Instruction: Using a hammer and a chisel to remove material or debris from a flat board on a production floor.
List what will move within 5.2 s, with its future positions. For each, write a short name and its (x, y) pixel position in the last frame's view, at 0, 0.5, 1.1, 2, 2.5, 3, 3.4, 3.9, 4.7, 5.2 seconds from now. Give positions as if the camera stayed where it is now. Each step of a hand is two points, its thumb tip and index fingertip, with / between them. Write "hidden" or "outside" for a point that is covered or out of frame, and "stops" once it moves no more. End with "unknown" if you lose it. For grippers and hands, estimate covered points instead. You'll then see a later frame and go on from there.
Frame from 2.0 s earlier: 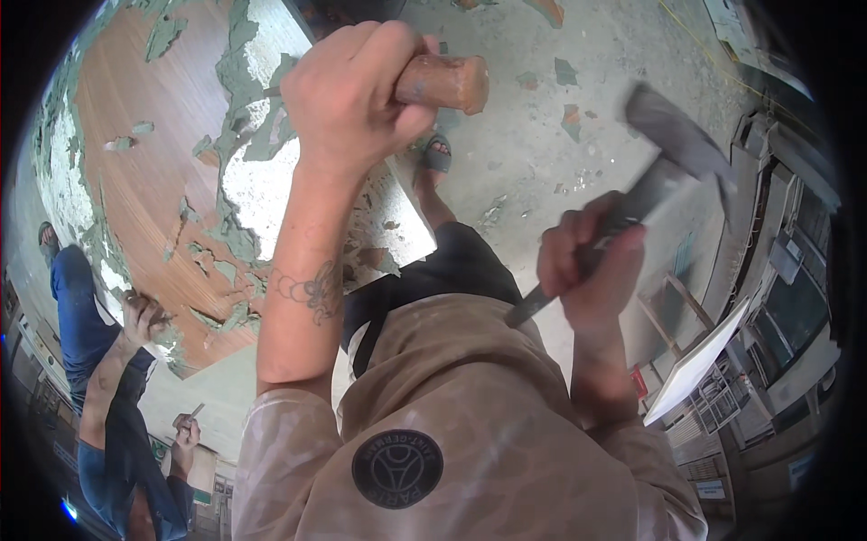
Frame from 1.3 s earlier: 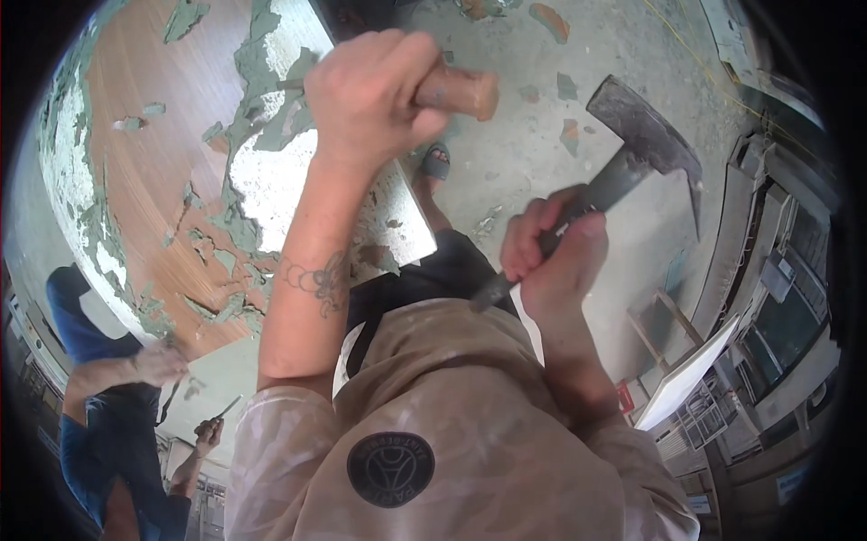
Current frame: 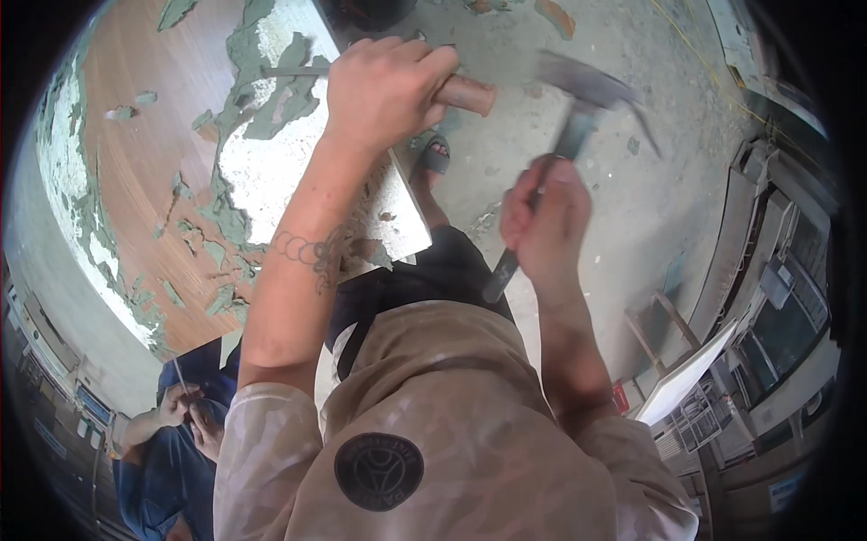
wooden-handled chisel: (386, 81) (390, 62) (360, 72) (380, 74) (375, 75) (355, 76) (356, 68) (385, 110) (366, 114) (369, 94)
metal claw hammer: (561, 156) (636, 172) (538, 155) (635, 227) (578, 197) (490, 166) (471, 154) (574, 173) (602, 185) (624, 224)
left hand: (436, 85)/(433, 72) (439, 61)/(430, 47) (409, 73)/(405, 59) (425, 80)/(413, 64) (416, 78)/(408, 60) (396, 79)/(386, 61) (385, 71)/(383, 47) (429, 113)/(419, 98) (419, 95)/(396, 83) (416, 79)/(391, 70)
right hand: (564, 159)/(526, 184) (644, 167)/(593, 178) (563, 156)/(512, 185) (644, 237)/(573, 234) (576, 201)/(523, 212) (476, 186)/(453, 215) (452, 183)/(445, 207) (580, 183)/(544, 206) (604, 206)/(552, 222) (613, 257)/(557, 243)

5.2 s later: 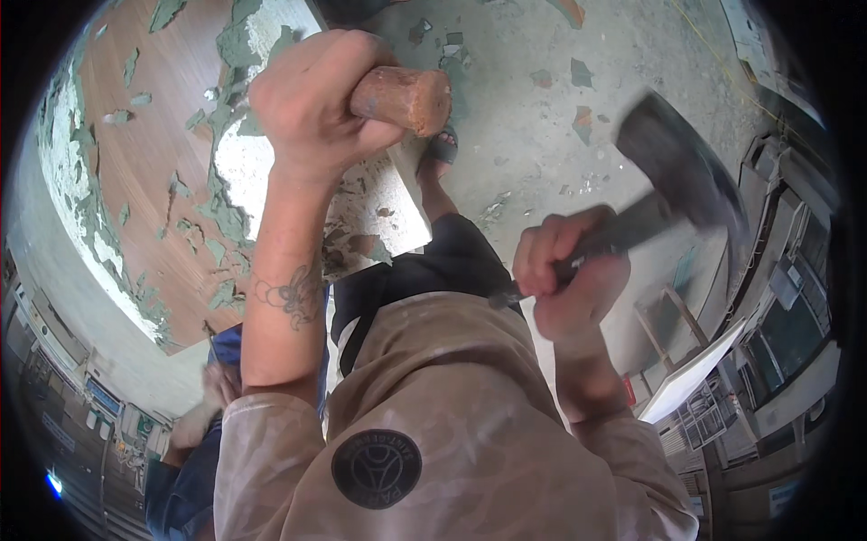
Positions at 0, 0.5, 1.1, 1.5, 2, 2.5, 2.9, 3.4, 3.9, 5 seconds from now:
wooden-handled chisel: (352, 92) (358, 89) (356, 74) (347, 66) (349, 74) (346, 67) (336, 77) (352, 93) (332, 73) (334, 84)
metal claw hammer: (626, 227) (558, 183) (519, 137) (539, 155) (490, 141) (537, 174) (514, 154) (541, 163) (491, 149) (558, 184)
left hand: (402, 74)/(374, 66) (399, 81)/(380, 69) (401, 78)/(377, 66) (390, 63)/(376, 46) (390, 75)/(374, 62) (380, 73)/(368, 58) (377, 77)/(368, 62) (395, 96)/(384, 80) (378, 68)/(370, 52) (384, 65)/(362, 60)
right hand: (613, 265)/(554, 245) (524, 188)/(502, 223) (521, 163)/(503, 206) (499, 165)/(472, 201) (476, 163)/(457, 196) (533, 181)/(478, 201) (516, 173)/(477, 201) (552, 165)/(515, 198) (486, 173)/(464, 202) (544, 231)/(500, 221)

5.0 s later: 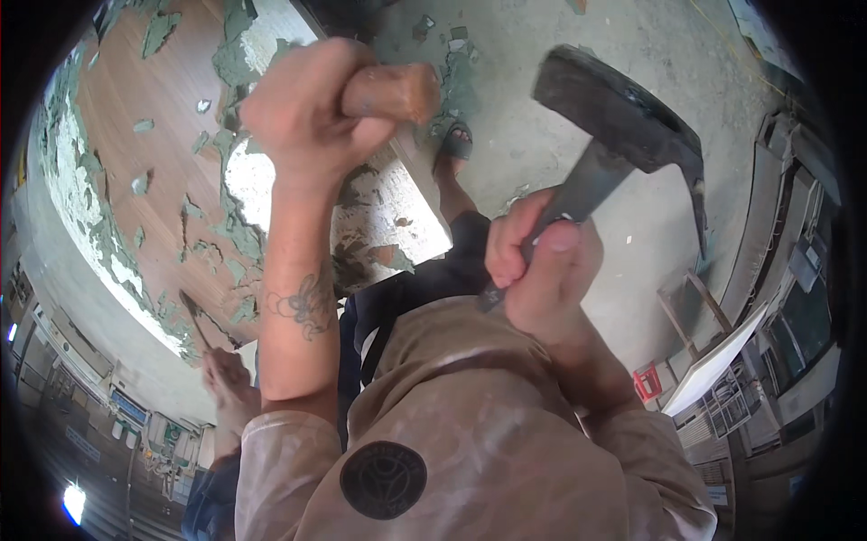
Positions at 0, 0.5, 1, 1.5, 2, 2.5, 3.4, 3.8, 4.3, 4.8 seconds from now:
wooden-handled chisel: (339, 95) (346, 117) (386, 74) (388, 87) (381, 87) (374, 88) (347, 59) (357, 47) (370, 49) (381, 44)
metal claw hammer: (583, 189) (637, 211) (683, 234) (627, 222) (546, 204) (544, 224) (521, 155) (639, 161) (675, 155) (675, 179)
left hand: (389, 70)/(365, 67) (392, 90)/(371, 88) (434, 80)/(422, 59) (433, 98)/(412, 77) (429, 96)/(404, 75) (420, 95)/(398, 79) (410, 71)/(395, 56) (418, 49)/(404, 38) (431, 50)/(415, 35) (447, 50)/(424, 34)
right hand: (570, 244)/(524, 229) (640, 241)/(575, 231) (687, 256)/(631, 247) (622, 269)/(568, 249) (518, 241)/(496, 238) (514, 244)/(496, 258) (525, 186)/(509, 206) (638, 175)/(609, 206) (679, 161)/(630, 191) (670, 190)/(622, 212)

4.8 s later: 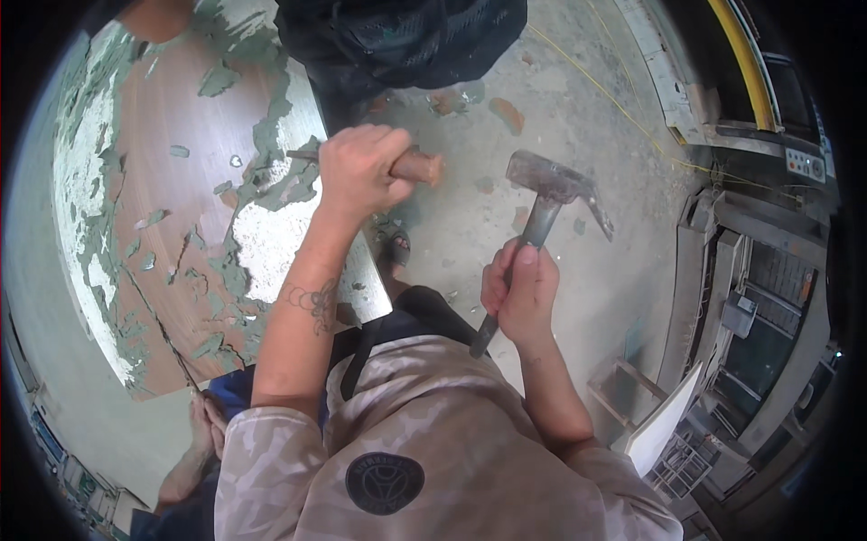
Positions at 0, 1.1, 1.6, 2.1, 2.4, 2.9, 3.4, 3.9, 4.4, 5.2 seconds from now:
wooden-handled chisel: (368, 160) (359, 149) (359, 140) (364, 197) (396, 247) (331, 303) (328, 295) (312, 256) (305, 247) (308, 251)
metal claw hammer: (532, 237) (472, 204) (525, 176) (583, 148) (616, 115) (572, 170) (503, 180) (420, 160) (415, 114) (413, 204)
left hand: (404, 169)/(394, 158) (399, 149)/(387, 141) (396, 136)/(388, 128) (419, 178)/(399, 177) (438, 236)/(420, 233) (362, 295)/(346, 287) (354, 265)/(339, 285) (306, 217)/(310, 245) (302, 216)/(300, 235) (308, 220)/(308, 239)
right hand: (526, 241)/(502, 264) (469, 208)/(460, 241) (527, 172)/(508, 203) (575, 147)/(579, 165) (608, 106)/(612, 126) (565, 183)/(575, 199) (495, 187)/(515, 207) (428, 169)/(443, 192) (418, 105)/(433, 149) (410, 219)/(427, 241)

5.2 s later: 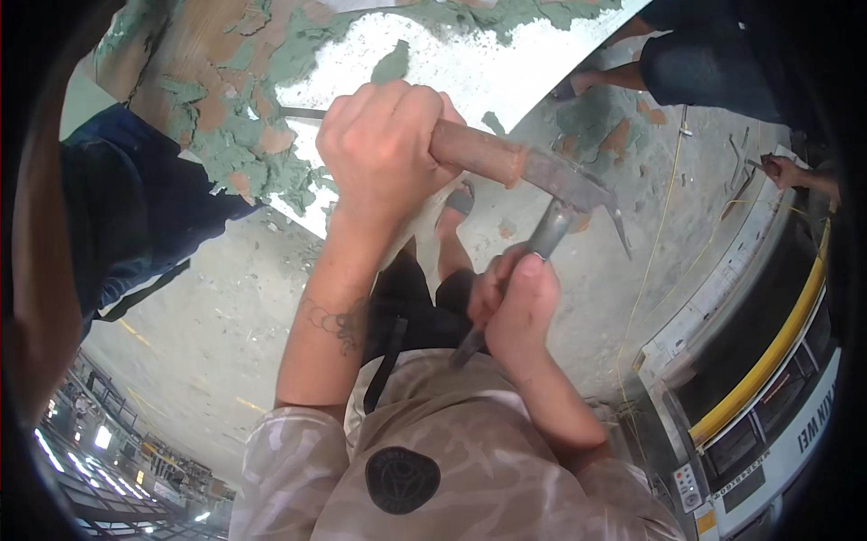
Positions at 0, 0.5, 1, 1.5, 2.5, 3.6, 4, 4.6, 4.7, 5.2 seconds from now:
wooden-handled chisel: (406, 135) (394, 124) (389, 118) (388, 121) (375, 132) (369, 199) (372, 189) (364, 180) (357, 179) (366, 181)
metal claw hammer: (542, 243) (526, 249) (512, 237) (508, 229) (598, 259) (566, 313) (524, 293) (474, 339) (478, 352) (478, 372)
left hand: (447, 114)/(428, 130) (434, 99)/(417, 117) (424, 105)/(416, 113) (419, 113)/(416, 111) (413, 109)/(397, 120) (403, 168)/(380, 180) (407, 171)/(383, 183) (403, 168)/(377, 175) (401, 167)/(376, 175) (407, 172)/(379, 178)
right hand: (529, 255)/(500, 275) (522, 270)/(490, 285) (474, 290)/(487, 289) (535, 255)/(490, 280) (595, 262)/(553, 270) (537, 328)/(533, 316) (517, 323)/(489, 320) (477, 365)/(436, 347) (479, 377)/(440, 356) (475, 398)/(438, 375)

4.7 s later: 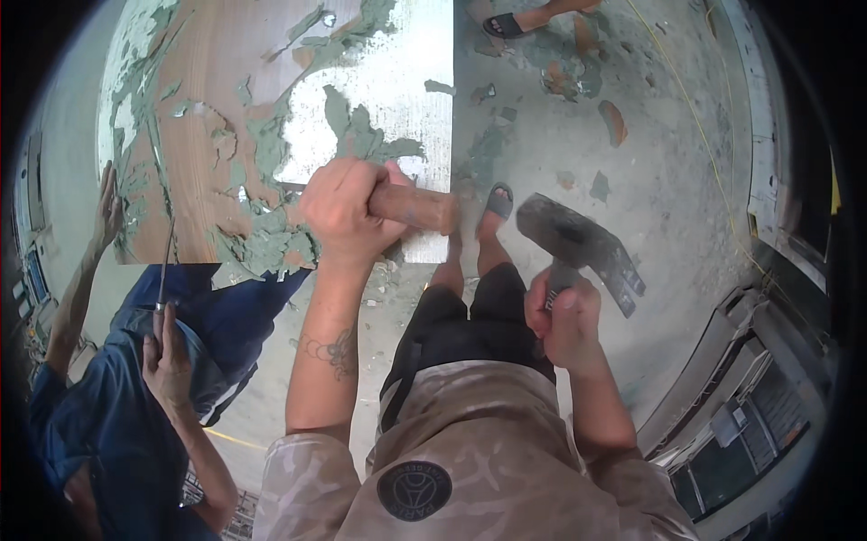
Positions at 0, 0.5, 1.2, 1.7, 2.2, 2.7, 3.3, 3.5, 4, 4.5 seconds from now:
wooden-handled chisel: (368, 199) (380, 194) (370, 217) (378, 204) (396, 207) (383, 203) (375, 190) (373, 185) (387, 186) (378, 169)
metal claw hammer: (562, 277) (572, 296) (580, 286) (612, 272) (609, 265) (635, 312) (566, 282) (525, 252) (657, 318) (625, 323)
left hand: (395, 170)/(379, 186) (402, 169)/(382, 186) (394, 177)/(379, 197) (396, 166)/(382, 184) (412, 176)/(400, 190) (402, 165)/(385, 184) (396, 157)/(378, 175) (397, 163)/(378, 173) (405, 224)/(373, 163) (358, 250)/(319, 213)
right hand: (571, 297)/(537, 306) (578, 319)/(543, 324) (573, 314)/(527, 311) (633, 291)/(573, 296) (629, 289)/(573, 296) (643, 350)/(582, 328) (544, 290)/(521, 309) (517, 280)/(503, 287) (657, 317)/(638, 338) (621, 331)/(610, 351)

